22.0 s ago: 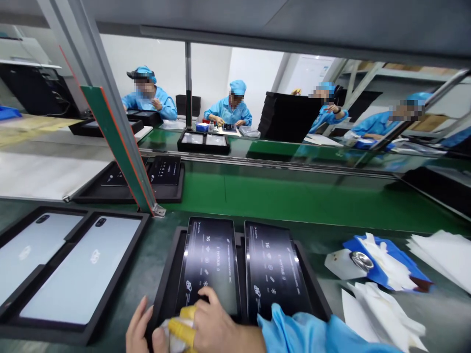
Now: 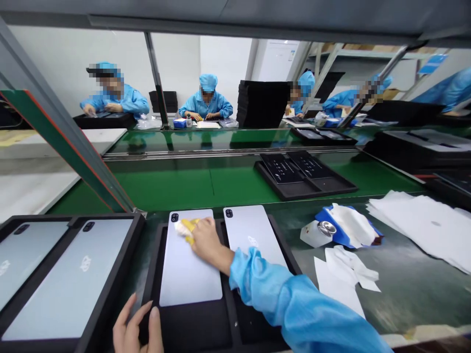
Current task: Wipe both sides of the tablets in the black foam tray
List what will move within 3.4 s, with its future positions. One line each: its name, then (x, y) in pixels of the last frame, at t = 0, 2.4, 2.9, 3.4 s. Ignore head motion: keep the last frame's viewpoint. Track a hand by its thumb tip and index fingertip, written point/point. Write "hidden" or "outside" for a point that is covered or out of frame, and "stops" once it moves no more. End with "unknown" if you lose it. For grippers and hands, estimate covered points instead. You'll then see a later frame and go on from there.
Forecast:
white wiping cloth: (182, 228) (370, 268) stops
silver-blue tablet with black screen: (191, 258) (191, 258) (185, 230) (181, 209)
silver-blue tablet with black screen: (255, 245) (258, 245) (262, 239) (293, 226)
right hand: (190, 238)/(185, 228) (245, 262)/(246, 237) (237, 240)/(232, 224) (308, 239)/(296, 231)

